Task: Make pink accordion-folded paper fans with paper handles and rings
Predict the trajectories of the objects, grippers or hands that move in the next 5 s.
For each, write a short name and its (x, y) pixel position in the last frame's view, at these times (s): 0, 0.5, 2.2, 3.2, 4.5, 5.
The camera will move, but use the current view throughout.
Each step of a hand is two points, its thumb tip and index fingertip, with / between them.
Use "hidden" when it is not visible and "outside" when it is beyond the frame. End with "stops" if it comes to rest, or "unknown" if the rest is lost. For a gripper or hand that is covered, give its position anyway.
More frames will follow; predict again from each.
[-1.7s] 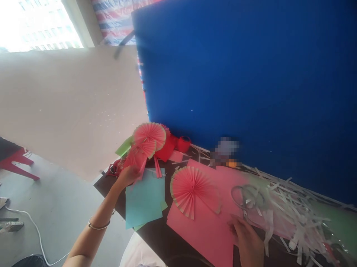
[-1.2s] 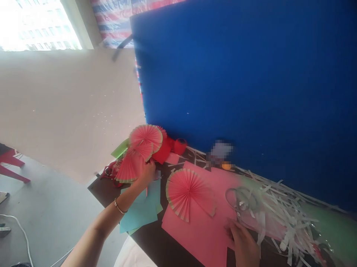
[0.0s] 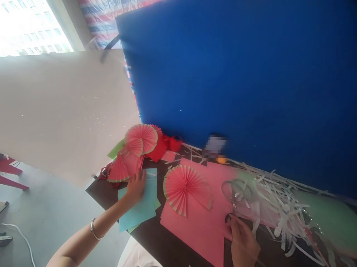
rolled pink paper handle: (139, 170) hidden (139, 177) stops
stack of light blue and green paper sheets: (138, 202) (137, 201) (220, 204) (208, 209) (273, 215) (273, 215)
left hand: (139, 187)/(145, 172) (128, 193)/(132, 180) (209, 194)/(215, 186) (192, 204)/(196, 190) (205, 217)/(210, 225) (203, 217)/(210, 225)
right hand: (233, 219)/(231, 215) (150, 206)/(146, 196) unknown

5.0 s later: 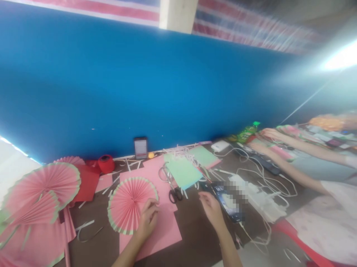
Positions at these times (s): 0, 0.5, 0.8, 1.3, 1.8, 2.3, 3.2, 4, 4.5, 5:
stack of light blue and green paper sheets: (184, 172) (182, 170) (202, 163) (193, 167) (192, 167) (191, 168) (189, 166) (187, 166) (182, 166) (182, 166)
left hand: (154, 212)/(161, 213) (156, 212)/(163, 213) (157, 213)/(164, 215) (159, 213)/(167, 213) (162, 216)/(170, 215) stops
right hand: (201, 195)/(198, 194) (195, 181)/(189, 176) (213, 171)/(212, 165) (188, 173)/(184, 168) (172, 171)/(168, 166) (183, 173)/(184, 163) (188, 171)/(186, 172) (188, 172)/(189, 173) (188, 168)/(191, 171) (187, 168)/(189, 170)

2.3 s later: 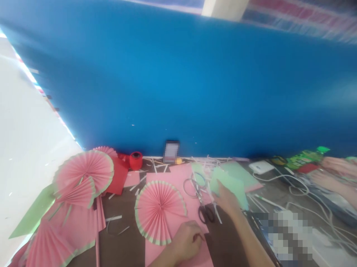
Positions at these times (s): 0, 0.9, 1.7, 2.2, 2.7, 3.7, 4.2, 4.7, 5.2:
black-handled scissors: (205, 209) (205, 209) (205, 209) (205, 209) (205, 209) (203, 211) (218, 201) (225, 204) (225, 204)
thin roll of tape: (199, 182) (199, 182) (199, 182) (199, 182) (199, 182) (199, 182) (209, 187) (222, 189) (222, 189)
right hand: (215, 190)/(217, 179) (223, 190)/(220, 190) (224, 191)/(223, 193) (225, 187)/(228, 191) (225, 187)/(226, 190) (200, 199)/(194, 194) (212, 196)/(209, 193) (206, 203)/(206, 203) (201, 205)/(201, 207)

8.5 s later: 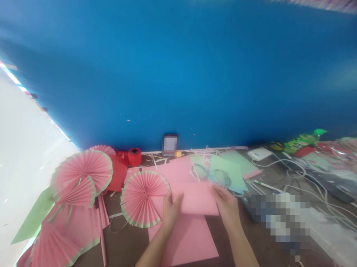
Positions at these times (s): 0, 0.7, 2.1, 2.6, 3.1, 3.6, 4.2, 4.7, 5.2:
pink paper sheet: (195, 199) (195, 199) (201, 201) (201, 200) (204, 202) (203, 200) (204, 201) (206, 202) (200, 199)
left hand: (183, 192)/(182, 189) (184, 192)/(183, 191) (179, 189)/(181, 193) (179, 189)/(181, 194) (183, 193)/(184, 195) (183, 192)/(182, 196) (182, 192)/(182, 197) (183, 194)/(186, 199) (178, 191)/(183, 194)
right hand: (210, 188)/(210, 187) (211, 188)/(210, 187) (214, 187)/(213, 186) (214, 187)/(213, 186) (215, 187)/(213, 186) (215, 186)/(214, 184) (216, 186)/(215, 185) (218, 186)/(217, 186) (213, 188)/(211, 187)

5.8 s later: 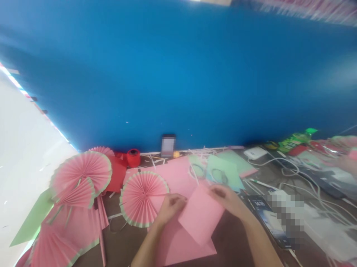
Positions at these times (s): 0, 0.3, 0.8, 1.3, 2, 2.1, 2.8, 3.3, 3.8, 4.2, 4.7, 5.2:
pink paper sheet: (201, 215) (193, 217) (186, 208) (185, 205) (184, 204) (184, 203) (182, 199) (176, 193) (176, 191) (179, 189) (181, 187) (183, 186)
left hand: (185, 199)/(187, 203) (183, 196)/(184, 204) (175, 192)/(179, 196) (173, 190)/(177, 194) (171, 191)/(174, 191) (170, 190)/(173, 191) (168, 190)/(169, 189) (162, 186)/(163, 186) (161, 185)/(162, 185) (165, 186)/(167, 195) (169, 187)/(171, 197) (169, 187)/(170, 196)
right hand: (208, 190)/(208, 196) (197, 192)/(198, 197) (198, 190)/(198, 188) (200, 186)/(197, 185) (195, 187)/(197, 195) (195, 187)/(196, 195) (193, 190)/(192, 197) (189, 191)/(188, 197) (190, 194)/(189, 198) (194, 194)/(192, 196) (196, 196)/(194, 195) (221, 183)/(220, 182)

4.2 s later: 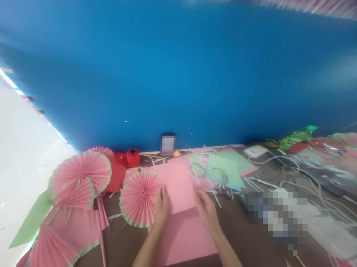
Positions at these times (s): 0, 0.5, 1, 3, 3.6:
black-handled scissors: (224, 191) (224, 191) (222, 187) (215, 208) hidden
thin roll of tape: (219, 176) (219, 176) (219, 174) (208, 167) (208, 167)
pink paper sheet: (179, 188) (182, 187) (183, 186) (175, 181) (191, 194)
left hand: (165, 186)/(168, 195) (169, 187)/(172, 197) (170, 187)/(171, 195) (165, 185)/(168, 194) (178, 190)/(176, 200)
right hand: (195, 194)/(193, 195) (197, 195)/(195, 195) (222, 181)/(221, 181) (212, 204)/(209, 204) (207, 197)/(206, 197)

